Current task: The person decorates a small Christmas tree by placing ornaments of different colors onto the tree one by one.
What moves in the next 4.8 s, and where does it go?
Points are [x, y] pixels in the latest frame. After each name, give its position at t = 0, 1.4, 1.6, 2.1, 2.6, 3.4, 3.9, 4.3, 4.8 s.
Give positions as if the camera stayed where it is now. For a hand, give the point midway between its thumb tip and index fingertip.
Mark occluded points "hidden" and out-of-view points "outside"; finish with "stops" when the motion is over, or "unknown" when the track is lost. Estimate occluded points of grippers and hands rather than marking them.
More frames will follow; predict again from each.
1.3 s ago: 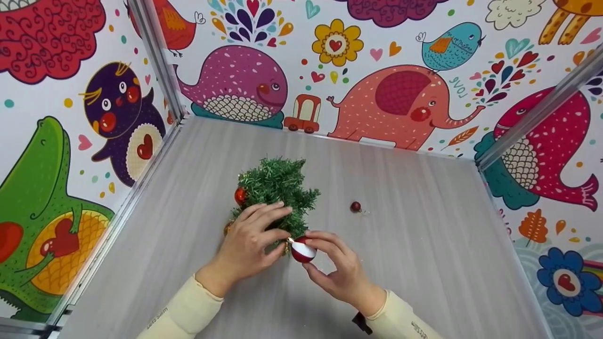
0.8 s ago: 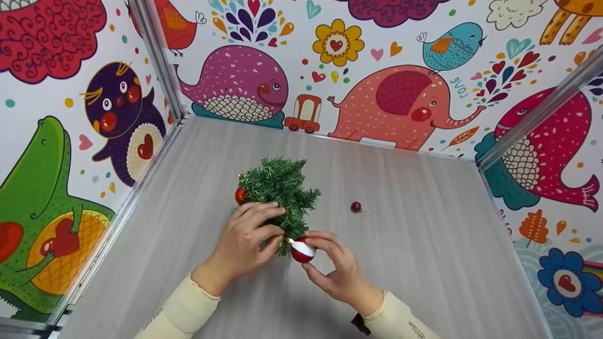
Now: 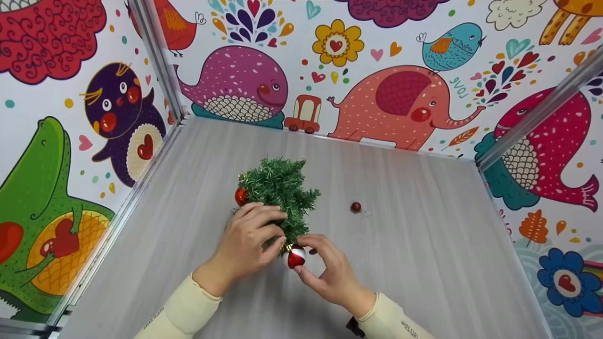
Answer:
red and white ball ornament: [297, 258] [291, 270] [288, 271] [285, 265] [285, 261] stops
left hand: [281, 241] [280, 261] [278, 263] [273, 260] [273, 254] [275, 249] stops

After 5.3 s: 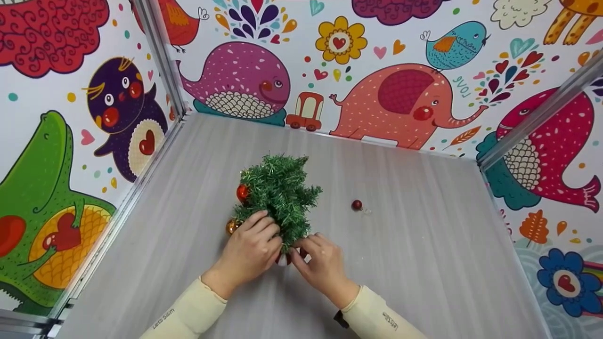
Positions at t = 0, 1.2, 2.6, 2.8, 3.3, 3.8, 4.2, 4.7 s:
left hand: [277, 245] [279, 248] [287, 222] [288, 221] [292, 220] [284, 219] [274, 218] [267, 217]
right hand: [293, 253] [299, 253] [357, 208] stops

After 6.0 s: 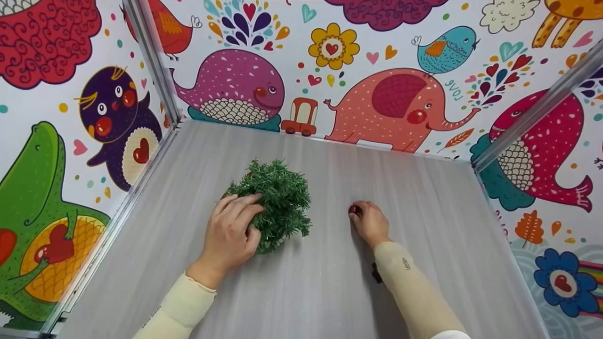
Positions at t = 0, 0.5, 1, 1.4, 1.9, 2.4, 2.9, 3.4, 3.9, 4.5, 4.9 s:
small dark red ball ornament: [353, 210] [353, 210] [349, 209] [334, 208] [318, 214] [306, 223] [306, 228] [309, 236] [302, 240] [294, 246] [299, 242]
left hand: [255, 220] [262, 221] [266, 222] [271, 224] [280, 228] [292, 239] [293, 235] [286, 235] [287, 236] [288, 237] [289, 232]
right hand: [352, 213] [352, 213] [347, 212] [332, 212] [315, 218] [305, 228] [305, 234] [306, 241] [294, 245] [295, 242] [302, 237]

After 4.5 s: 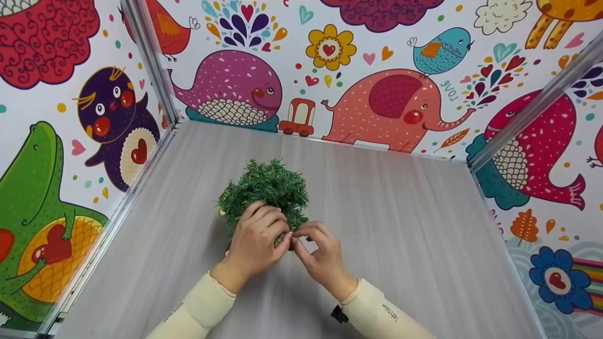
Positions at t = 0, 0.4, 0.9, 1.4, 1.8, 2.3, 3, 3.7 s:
small dark red ball ornament: [292, 245] [298, 241] [302, 236] [302, 234] [301, 234] [300, 240] [295, 242] [297, 233]
left hand: [286, 235] [287, 230] [288, 227] [289, 223] [287, 222] [285, 225] stops
right hand: [293, 241] [300, 235] [303, 230] [302, 226] [301, 226] [299, 229] [299, 237] [303, 228]

